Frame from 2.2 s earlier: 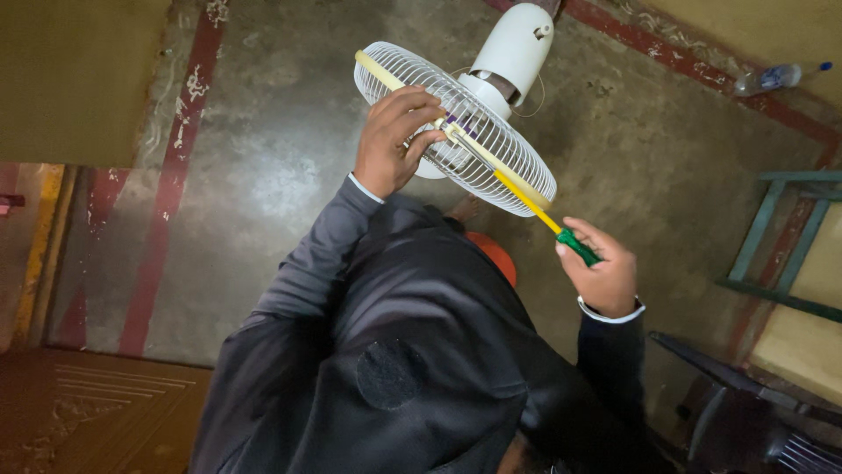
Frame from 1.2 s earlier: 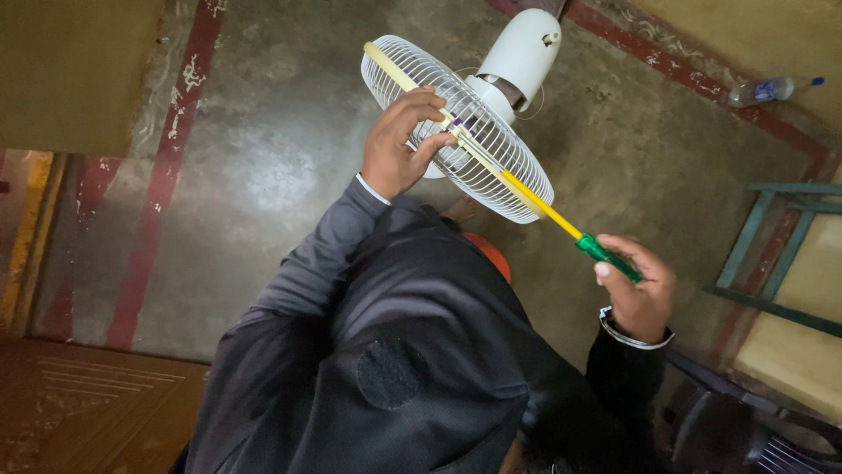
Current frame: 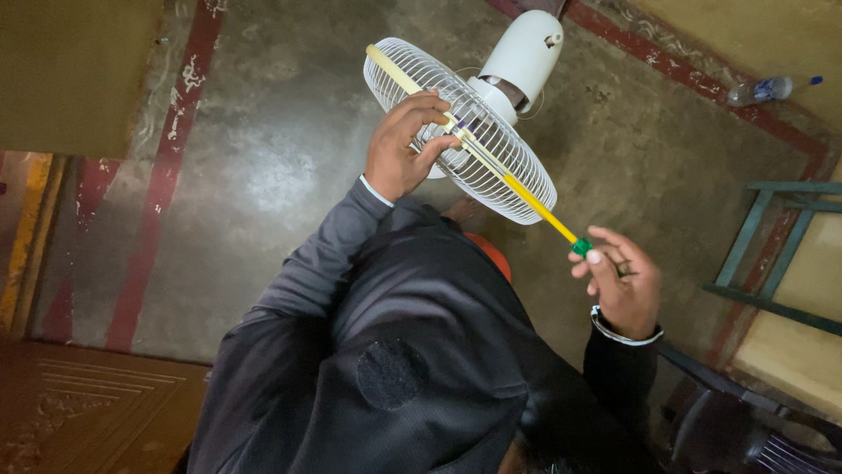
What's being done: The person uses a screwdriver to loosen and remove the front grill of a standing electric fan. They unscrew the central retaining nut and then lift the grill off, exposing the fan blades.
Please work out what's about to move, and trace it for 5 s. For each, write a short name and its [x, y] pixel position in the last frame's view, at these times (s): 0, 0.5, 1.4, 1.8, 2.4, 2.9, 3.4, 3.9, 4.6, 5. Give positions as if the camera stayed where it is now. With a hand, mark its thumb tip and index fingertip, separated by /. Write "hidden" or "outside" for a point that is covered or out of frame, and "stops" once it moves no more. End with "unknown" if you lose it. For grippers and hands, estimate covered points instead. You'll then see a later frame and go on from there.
yellow screwdriver with green handle: [539, 209] [534, 209] [528, 211] [555, 190] [504, 156] [499, 160] [492, 165] [494, 167] [496, 173] [498, 173]
left hand: [457, 144]/[442, 123] [455, 144]/[440, 122] [456, 144]/[441, 122] [440, 128]/[441, 105] [425, 124]/[430, 103] [369, 99]/[391, 104] [375, 97]/[401, 99] [394, 94]/[413, 89] [389, 99]/[400, 89] [393, 98]/[405, 90]
right hand: [590, 255]/[592, 232] [579, 252]/[581, 233] [562, 259]/[567, 230] [576, 249]/[580, 229] [522, 204]/[538, 191] [521, 206]/[534, 195] [520, 208]/[531, 198] [519, 209]/[532, 195] [529, 210]/[541, 196] [532, 210]/[542, 198]

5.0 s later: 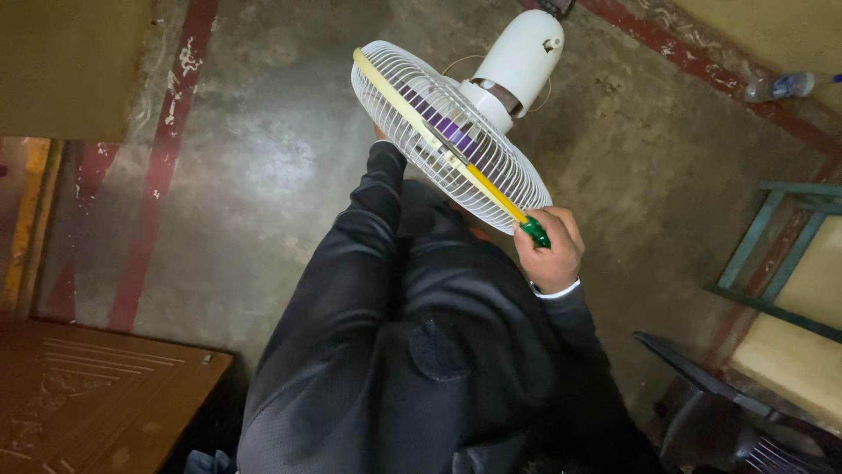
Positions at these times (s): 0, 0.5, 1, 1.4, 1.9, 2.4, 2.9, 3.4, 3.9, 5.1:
yellow screwdriver with green handle: [487, 184] [552, 186] [601, 168] [585, 156] [378, 110] [370, 120] [392, 136] [381, 157] [461, 125] [414, 148]
white wire front grill: [432, 151] [426, 148] [426, 139] [426, 134] [423, 135] [419, 131] [420, 129] [424, 129] [437, 134] [425, 132]
pale yellow grill rim ring: [442, 145] [440, 143] [440, 136] [442, 126] [419, 125] [415, 115] [425, 119] [426, 121] [393, 172] [388, 144]
white fan with purple blades: [487, 105] [485, 104] [486, 101] [489, 100] [490, 96] [491, 101] [494, 104] [497, 100] [508, 90] [504, 93]
left hand: [388, 93]/[400, 85] [383, 93]/[396, 84] [368, 84]/[391, 76] [352, 66]/[362, 43] [392, 107]/[426, 113] [405, 105]/[432, 99] [399, 106]/[421, 100] [403, 101]/[423, 89] [405, 90]/[432, 77] [389, 88]/[418, 82]
right hand: [519, 224]/[530, 212] [535, 225]/[554, 223] [543, 216]/[553, 216] [539, 212]/[546, 209] [423, 172]/[444, 124] [426, 163]/[440, 132] [453, 168]/[462, 144] [445, 186]/[446, 170] [482, 160]/[506, 125] [446, 184]/[449, 166]

